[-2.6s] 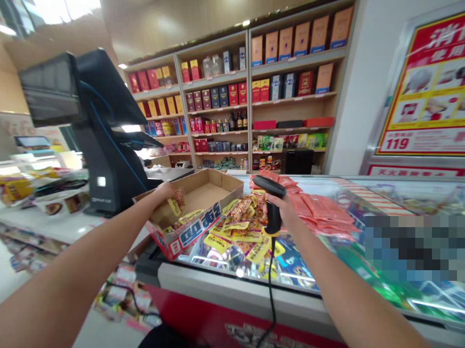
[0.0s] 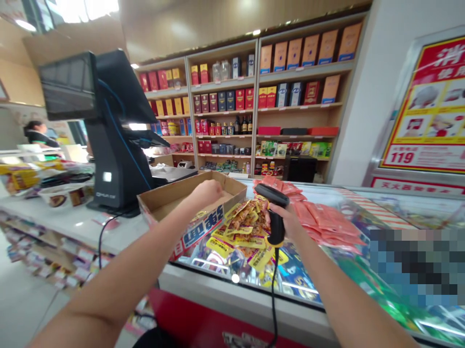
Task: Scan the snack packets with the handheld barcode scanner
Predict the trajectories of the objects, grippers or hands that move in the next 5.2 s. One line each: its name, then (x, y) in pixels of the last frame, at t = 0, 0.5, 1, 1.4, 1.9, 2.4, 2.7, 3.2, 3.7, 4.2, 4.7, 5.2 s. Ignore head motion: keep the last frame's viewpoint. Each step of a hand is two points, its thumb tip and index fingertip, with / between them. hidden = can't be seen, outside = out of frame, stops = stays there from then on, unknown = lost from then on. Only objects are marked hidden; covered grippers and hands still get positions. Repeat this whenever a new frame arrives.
black handheld barcode scanner: (275, 209) (276, 209) (274, 208) (275, 210) (266, 219) (265, 220) (266, 217) (280, 204) (280, 204) (279, 205) (279, 205) (271, 213)
yellow snack packet: hidden hidden hidden (233, 191) (233, 199) (233, 199) (233, 199) (242, 194) (245, 202) (245, 202) (245, 202) hidden
yellow snack packet: hidden hidden hidden hidden hidden hidden hidden hidden hidden (171, 225) (221, 186) (242, 195)
right hand: (267, 205)/(266, 209) (267, 205)/(265, 208) (266, 205)/(265, 210) (266, 206)/(265, 209) (256, 223)/(255, 220) (254, 225)/(251, 218) (257, 218)/(258, 219) (273, 199)/(272, 204) (273, 199)/(272, 204) (272, 200)/(270, 205) (271, 201)/(270, 205) (262, 208)/(262, 213)

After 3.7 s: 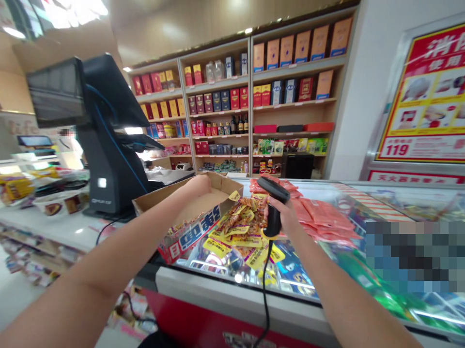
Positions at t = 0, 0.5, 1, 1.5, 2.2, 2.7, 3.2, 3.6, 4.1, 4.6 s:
black handheld barcode scanner: (274, 202) (273, 203) (273, 204) (266, 211) (265, 213) (267, 210) stops
yellow snack packet: hidden (167, 228) (216, 187) (238, 195) (238, 199) (244, 207) hidden hidden hidden hidden
yellow snack packet: hidden hidden hidden hidden hidden hidden hidden hidden (190, 218) (206, 188)
right hand: (267, 198)/(266, 202) (266, 199)/(265, 203) (265, 199)/(265, 204) (257, 208)/(257, 212) (256, 210)/(257, 215) (258, 206)/(258, 210) stops

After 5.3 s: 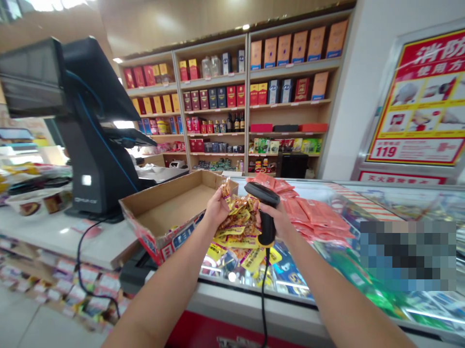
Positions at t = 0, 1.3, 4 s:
black handheld barcode scanner: (266, 209) (258, 221) (271, 204)
yellow snack packet: (230, 191) (219, 209) hidden
left hand: (224, 186)/(227, 190) (228, 207)/(220, 211) (197, 178)/(198, 175)
right hand: (258, 205)/(256, 209) (248, 222)/(247, 224) (265, 198)/(262, 203)

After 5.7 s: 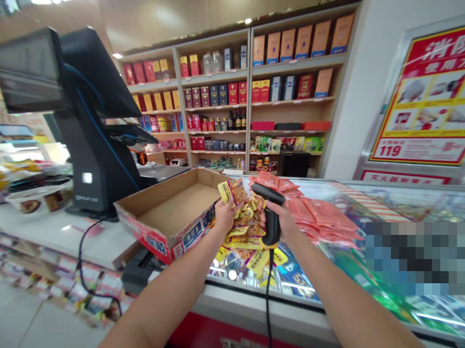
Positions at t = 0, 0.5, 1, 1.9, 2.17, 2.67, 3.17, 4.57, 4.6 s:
black handheld barcode scanner: (271, 209) (276, 205) (274, 206) (339, 265) (339, 270) (319, 215) (272, 195) (268, 209) (268, 208)
shallow cardboard box: (175, 211) (175, 211) (177, 203) (161, 205) stops
yellow snack packet: (232, 191) (254, 203) (250, 201) (250, 201) (250, 201) (250, 201) hidden hidden hidden
left hand: (236, 197)/(234, 194) (240, 204)/(239, 198) (178, 241)/(183, 242) (241, 261)/(247, 215) (251, 245)/(250, 210) (243, 204)/(233, 197) unknown
right hand: (265, 201)/(262, 208) (269, 198)/(266, 202) (266, 200)/(264, 207) (334, 245)/(327, 244) (332, 252)/(328, 251) (308, 210)/(308, 214) (265, 193)/(265, 198) (258, 207)/(261, 214) (257, 207)/(261, 214)

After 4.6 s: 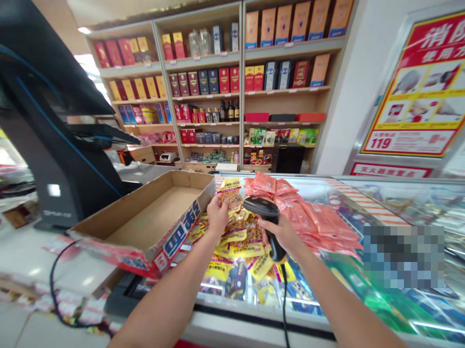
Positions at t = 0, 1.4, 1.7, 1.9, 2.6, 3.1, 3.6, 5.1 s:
black handheld barcode scanner: (268, 221) (269, 218) (268, 219) (268, 219) (270, 222) (269, 223) (230, 212) (264, 223)
yellow snack packet: (230, 192) (153, 215) stops
yellow snack packet: hidden hidden (223, 189) (233, 200) (230, 199) (227, 200) (158, 186) (124, 238)
left hand: (229, 198)/(229, 197) (226, 199)/(221, 200) (222, 186)/(223, 188) (235, 203)/(232, 200) (228, 202)/(226, 202) (226, 202)/(225, 204) (177, 184)/(173, 186) (224, 208)/(218, 192)
right hand: (256, 221)/(260, 228) (258, 219)/(257, 224) (257, 219)/(256, 223) (257, 220)/(256, 223) (258, 221)/(263, 229) (257, 222)/(261, 229) (216, 215)/(222, 216) (251, 222)/(255, 226)

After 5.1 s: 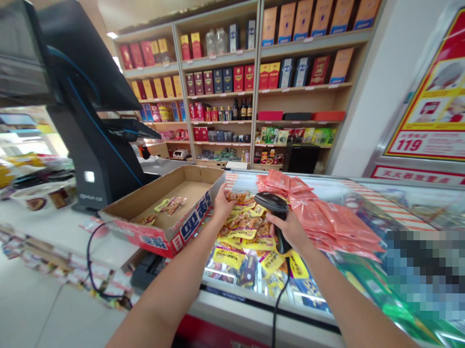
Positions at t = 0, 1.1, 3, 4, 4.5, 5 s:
black handheld barcode scanner: (277, 217) (271, 225) (269, 211) (268, 222) stops
yellow snack packet: (237, 199) (229, 210) (158, 207) stops
yellow snack packet: hidden hidden (231, 207) (244, 219) (238, 207) (239, 210)
left hand: (236, 202)/(230, 186) (238, 200)/(233, 208) (237, 216)/(228, 210) (243, 208)/(236, 204) (229, 196)/(226, 190) (231, 198)/(230, 191)
right hand: (264, 215)/(268, 220) (263, 226)/(260, 227) (259, 207)/(261, 213) (256, 219)/(260, 226) (253, 223)/(258, 228) (254, 224)/(257, 228)

